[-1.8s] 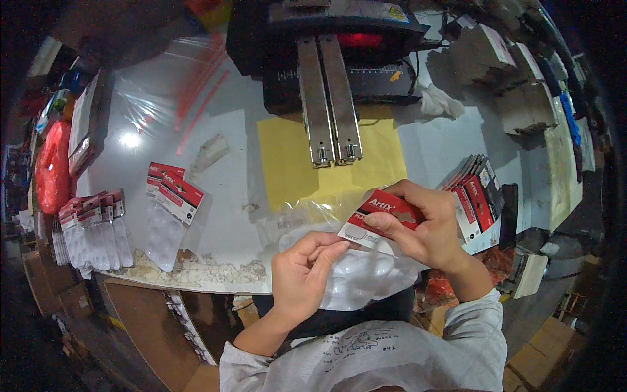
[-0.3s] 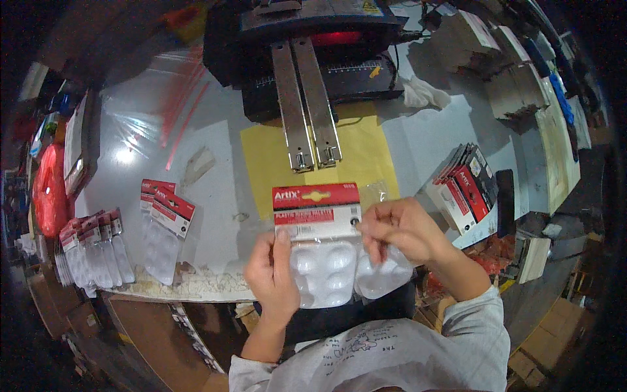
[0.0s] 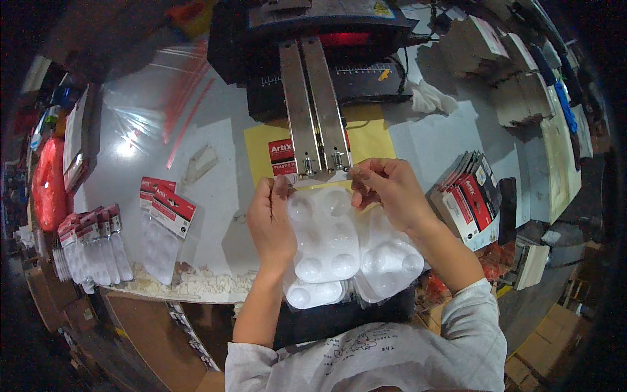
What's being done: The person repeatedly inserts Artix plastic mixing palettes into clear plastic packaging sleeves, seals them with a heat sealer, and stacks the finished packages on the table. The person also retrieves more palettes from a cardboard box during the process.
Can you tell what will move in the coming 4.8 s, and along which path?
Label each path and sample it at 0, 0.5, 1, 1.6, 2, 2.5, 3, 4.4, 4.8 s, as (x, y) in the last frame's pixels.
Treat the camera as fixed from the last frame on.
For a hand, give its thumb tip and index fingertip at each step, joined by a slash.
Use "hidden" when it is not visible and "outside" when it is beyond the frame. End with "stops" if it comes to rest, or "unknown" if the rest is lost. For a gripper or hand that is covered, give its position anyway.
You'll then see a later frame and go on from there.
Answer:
bagged white mixing palette: (323, 235) (328, 236) (207, 256) (200, 261) stops
red Artix header card: (306, 160) (316, 163) (191, 218) (187, 212) stops
bagged white mixing palette: hidden hidden (279, 271) (265, 287) (341, 290) (341, 287) (345, 285) (327, 275) (323, 281)
red Artix header card: hidden hidden (463, 202) (490, 203) (377, 222) (364, 254) (362, 235) (322, 208) (315, 211)
left hand: (279, 183)/(285, 191) (273, 175)/(285, 183) (203, 238)/(184, 235) (241, 269)/(234, 271) (333, 262)/(338, 250) (330, 250)/(330, 245) (331, 254)/(329, 252) (287, 236)/(293, 234) (284, 240)/(292, 236)
right hand: (357, 170)/(353, 183) (353, 165)/(348, 176) (463, 206)/(496, 161) (479, 202)/(505, 176) (367, 248)/(369, 209) (360, 235)/(356, 221) (360, 229)/(372, 213) (373, 232)/(369, 237) (367, 232)/(362, 243)

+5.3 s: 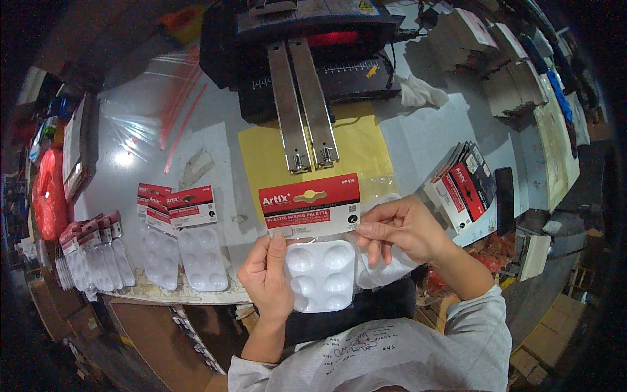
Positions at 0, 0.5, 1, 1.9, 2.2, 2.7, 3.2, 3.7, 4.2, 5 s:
bagged white mixing palette: (321, 275) (317, 275) (321, 231) (230, 249) (230, 249) (230, 249) (230, 249) (230, 249) (230, 249) hidden
red Artix header card: (311, 206) (306, 206) (302, 157) (201, 200) (201, 200) (201, 200) (201, 200) (201, 200) (201, 200) hidden
bagged white mixing palette: (384, 253) (384, 253) (384, 253) (377, 238) (343, 279) (334, 273) (325, 271) (323, 274) (320, 229) (207, 252)
red Artix header card: hidden hidden hidden (469, 187) (362, 217) (348, 231) (326, 223) (312, 209) (299, 156) (187, 201)
bagged white mixing palette: hidden hidden hidden hidden hidden hidden hidden hidden (322, 285) (316, 261)
left hand: (278, 237)/(289, 236) (273, 236)/(285, 237) (275, 184)/(280, 198) (326, 225)/(314, 222) (322, 252)/(315, 248) (321, 248)/(321, 249) (284, 239)/(291, 243) (280, 238)/(288, 239) (271, 184)/(278, 194) (283, 239)/(273, 239)
right hand: (361, 226)/(356, 238) (360, 229)/(354, 237) (352, 173)/(347, 183) (457, 185)/(478, 155) (357, 230)/(362, 185) (341, 235)/(353, 217) (361, 218)/(362, 204) (362, 221)/(359, 229) (350, 165)/(346, 176) (455, 195)/(482, 159)

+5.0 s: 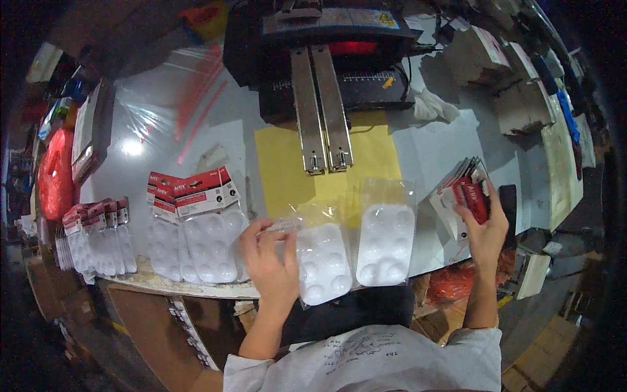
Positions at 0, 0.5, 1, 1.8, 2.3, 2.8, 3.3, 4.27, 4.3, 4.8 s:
bagged white mixing palette: (321, 262) (338, 282) (341, 280) (325, 277) (324, 275) (331, 267) (326, 232) (237, 232) stops
red Artix header card: (466, 201) (354, 226) (344, 240) (316, 215) (315, 214) (321, 197) (313, 159) (221, 176) stops
left hand: (291, 238)/(281, 237) (320, 251)/(321, 252) (322, 252)/(323, 251) (284, 239)/(294, 248) (285, 240)/(295, 250) (286, 220)/(295, 228) (275, 192)/(280, 196) (331, 251)/(334, 246) (330, 250)/(332, 246) (325, 247)/(325, 249)
right hand: (459, 208)/(488, 175) (343, 244)/(348, 214) (342, 241)/(347, 220) (365, 240)/(360, 251) (368, 235)/(363, 245) (368, 216)/(364, 227) (381, 186)/(378, 189) (365, 230)/(367, 201) (363, 230)/(366, 201) (353, 241)/(355, 211)

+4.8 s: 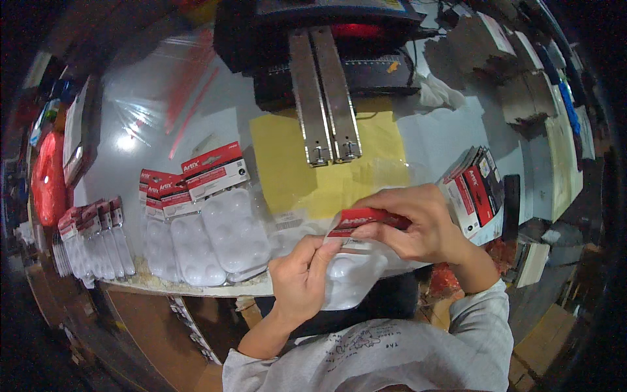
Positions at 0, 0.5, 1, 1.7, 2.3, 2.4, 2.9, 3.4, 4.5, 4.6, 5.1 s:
bagged white mixing palette: (350, 277) (329, 275) (333, 246) (232, 238) (232, 238) (232, 238) (232, 238) (232, 238) (232, 238) (232, 238) hidden
red Artix header card: (367, 226) (321, 206) (320, 172) (213, 177) (213, 177) (213, 177) (213, 177) (213, 177) (213, 177) (213, 177) hidden
bagged white mixing palette: hidden (397, 231) (397, 231) (397, 231) (397, 231) (405, 236) (371, 278) (346, 275) (338, 250) (334, 229) (251, 236)
red Artix header card: hidden hidden hidden (465, 195) (476, 196) (448, 188) (383, 209) (364, 220) (319, 177) (314, 150) (223, 174)
left hand: (330, 243)/(329, 244) (287, 233)/(297, 238) (284, 195)/(292, 202) (291, 213)/(265, 197) (355, 202)/(339, 194) (357, 199)/(342, 193) (352, 245)/(350, 236) (331, 239)/(330, 240) (287, 203)/(295, 206) (283, 181)/(293, 187) (226, 197)/(211, 187)
right hand: (360, 237)/(363, 205) (375, 227)/(370, 227) (369, 189)/(364, 198) (461, 199)/(494, 164) (456, 208)/(485, 174) (437, 214)/(468, 164) (385, 227)/(386, 185) (362, 232)/(362, 201) (365, 191)/(365, 205) (363, 172)/(360, 184) (451, 192)/(482, 149)

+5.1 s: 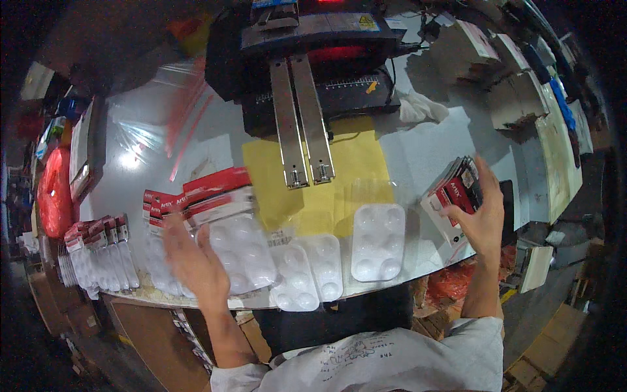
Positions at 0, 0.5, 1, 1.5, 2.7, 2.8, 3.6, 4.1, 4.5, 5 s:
bagged white mixing palette: (242, 251) (228, 256) (228, 256) hidden hidden hidden hidden hidden hidden hidden
red Artix header card: (218, 195) (200, 201) (200, 201) (200, 201) (200, 201) (200, 201) hidden hidden hidden hidden
bagged white mixing palette: (378, 242) (376, 248) (339, 286) (327, 278) (313, 237) (314, 238) (203, 254) stops
red Artix header card: hidden (476, 207) (351, 236) (336, 231) (300, 173) (301, 172) (180, 201) stops
bagged white mixing palette: hidden hidden hidden hidden (375, 253) (375, 253) (374, 249) (334, 291) (325, 291) (321, 287)
red Artix header card: hidden hidden hidden hidden hidden hidden (477, 204) (339, 229) (330, 237) (325, 226)
left hand: (220, 216)/(207, 207) (352, 222)/(341, 220) (323, 255)/(321, 258) (303, 247)/(306, 251) (271, 195)/(278, 204) (273, 199)/(279, 206) (347, 228)/(338, 228) (322, 259)/(323, 259) (318, 258)/(312, 261) (295, 249)/(297, 251)
right hand: (435, 204)/(465, 159) (450, 216)/(477, 176) (346, 242)/(349, 217) (354, 224)/(354, 203) (347, 184)/(341, 194) (346, 185)/(341, 193) (455, 213)/(477, 184) (344, 229)/(349, 208) (333, 243)/(346, 221) (348, 216)/(354, 203)

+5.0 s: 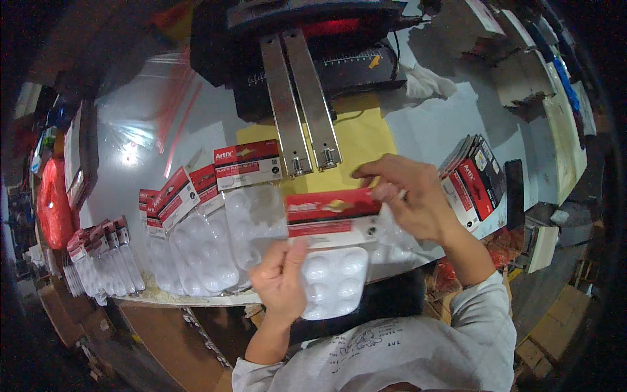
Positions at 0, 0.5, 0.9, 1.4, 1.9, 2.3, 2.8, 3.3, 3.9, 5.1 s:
bagged white mixing palette: (204, 255) (204, 255) (204, 255) (190, 264) (142, 262) stops
red Artix header card: (175, 199) (175, 199) (175, 199) (170, 200) (122, 222) stops
bagged white mixing palette: (331, 282) (330, 275) (323, 230) (224, 257) (180, 241) stops
red Artix header card: (333, 218) (314, 209) (299, 158) (199, 200) (155, 200) stops
bagged white mixing palette: hidden hidden (307, 290) (307, 290) (302, 269) (340, 285) (338, 274) (345, 279) (339, 277) (331, 276)
red Artix header card: hidden hidden hidden (465, 184) (474, 186) (367, 215) (350, 225) (344, 228) (331, 217) (325, 215)
left hand: (302, 241)/(303, 243) (281, 232)/(289, 238) (271, 182)/(277, 197) (249, 222)/(224, 190) (273, 237)/(259, 233) (312, 255)/(310, 246) (330, 245)/(324, 244) (334, 248)/(329, 246) (304, 245)/(308, 239) (292, 233)/(299, 251)
right hand: (358, 204)/(363, 189) (364, 222)/(365, 228) (352, 166)/(347, 173) (453, 197)/(493, 145) (457, 200)/(487, 152) (358, 251)/(367, 178) (343, 237)/(342, 209) (339, 234)/(354, 213) (352, 199)/(360, 196) (357, 206)/(351, 203)

